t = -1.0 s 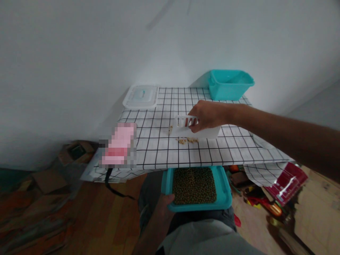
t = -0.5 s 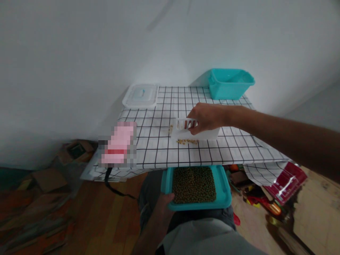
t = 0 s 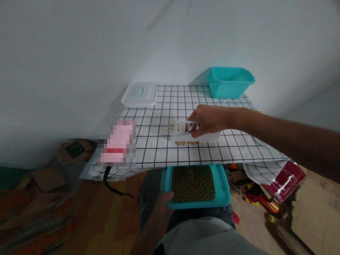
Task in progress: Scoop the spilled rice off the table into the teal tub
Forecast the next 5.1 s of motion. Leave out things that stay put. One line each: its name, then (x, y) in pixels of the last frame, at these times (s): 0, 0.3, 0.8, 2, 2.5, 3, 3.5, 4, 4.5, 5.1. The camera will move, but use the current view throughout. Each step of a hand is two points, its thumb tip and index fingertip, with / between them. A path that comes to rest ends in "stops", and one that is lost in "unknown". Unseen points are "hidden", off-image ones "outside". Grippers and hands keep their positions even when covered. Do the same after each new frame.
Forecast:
white slotted plastic scraper: (195, 133) (202, 129) (224, 140) (211, 151) (206, 136) (201, 135) (199, 141) (200, 144) (210, 142) (203, 137)
spilled rice grains: (183, 140) (188, 132) stops
left hand: (177, 203)/(171, 198) (177, 204)/(173, 198) (179, 193)/(179, 193) (181, 192)/(179, 190) (183, 199)/(178, 194) (178, 194)/(175, 195) (181, 199)/(176, 195) stops
right hand: (194, 134)/(193, 131) (203, 130)/(204, 130) (228, 141)/(229, 141) (215, 154)/(214, 155) (209, 139)/(211, 137) (200, 137)/(200, 136) (201, 143)/(202, 141) (203, 147)/(203, 147) (212, 147)/(212, 146) (204, 140)/(204, 138)

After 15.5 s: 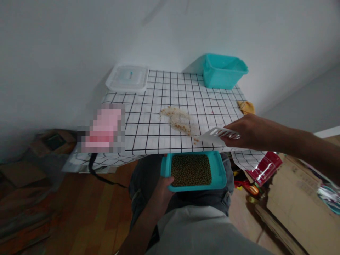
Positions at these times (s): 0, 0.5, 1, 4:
white slotted plastic scraper: hidden (218, 139) (216, 142) (193, 109)

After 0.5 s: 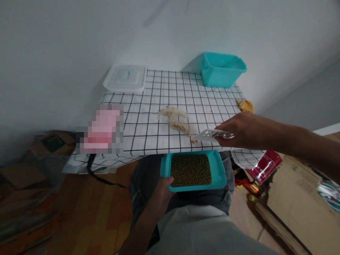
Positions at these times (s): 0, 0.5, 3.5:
white slotted plastic scraper: (217, 137) (214, 140) (191, 108)
right hand: (220, 141)/(217, 142) (218, 146)/(220, 148) (184, 101)/(189, 102)

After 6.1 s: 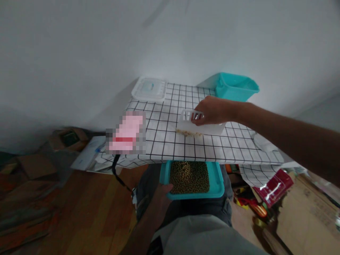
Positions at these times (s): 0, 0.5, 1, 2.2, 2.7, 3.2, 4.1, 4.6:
white slotted plastic scraper: (200, 123) (196, 128) (199, 131) (214, 124) (208, 125) (211, 128) (209, 131) (208, 130)
spilled rice grains: (189, 133) (184, 136) (183, 137) (191, 130) (192, 131) (192, 132) stops
right hand: (194, 123)/(198, 121) (192, 128)/(192, 128) (198, 131)/(199, 132) (215, 126)/(219, 128) (208, 124)/(209, 126) (210, 127)/(212, 129) (211, 131)/(212, 136) (209, 131)/(210, 133)

